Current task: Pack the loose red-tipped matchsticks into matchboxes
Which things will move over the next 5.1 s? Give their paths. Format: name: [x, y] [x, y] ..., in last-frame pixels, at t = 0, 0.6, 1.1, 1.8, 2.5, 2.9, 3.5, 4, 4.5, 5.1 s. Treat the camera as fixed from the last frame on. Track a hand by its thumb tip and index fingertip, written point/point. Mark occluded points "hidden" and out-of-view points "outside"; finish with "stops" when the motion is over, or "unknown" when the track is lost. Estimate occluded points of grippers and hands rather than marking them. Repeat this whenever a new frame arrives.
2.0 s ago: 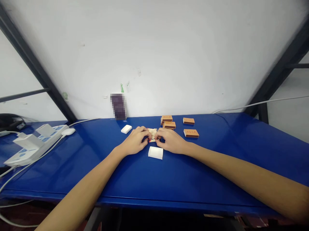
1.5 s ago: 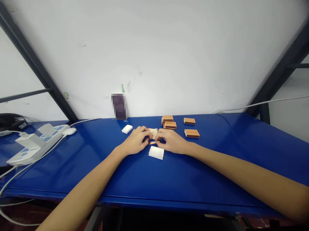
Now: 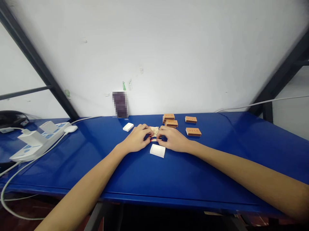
left hand: [149, 138]/[153, 137] [150, 138]/[154, 138] [150, 138]/[154, 137] [150, 138]/[156, 138] [150, 138]/[156, 137] [150, 138]/[155, 137] [150, 137]/[154, 137] [149, 136]/[153, 136] [148, 133]/[152, 134] [155, 147]/[155, 148]
right hand: [158, 139]/[158, 141] [158, 139]/[156, 137] [158, 139]/[156, 138] [158, 139]/[157, 139] [158, 139]/[159, 141] [158, 139]/[158, 139] [159, 139]/[159, 141] [158, 139]/[159, 142] [157, 140]/[160, 143] [161, 131]/[158, 135]

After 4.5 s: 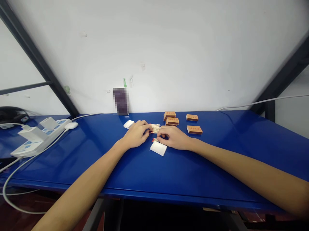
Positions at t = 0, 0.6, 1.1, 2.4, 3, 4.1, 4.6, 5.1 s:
left hand: [148, 131]/[152, 131] [156, 144]/[156, 146] [149, 128]/[149, 132] [148, 133]/[150, 134] [149, 134]/[150, 136] [148, 134]/[148, 136] [148, 133]/[149, 135] [153, 134]/[153, 137]
right hand: [158, 137]/[161, 140] [161, 129]/[159, 132] [162, 132]/[157, 134] [162, 134]/[160, 135] stops

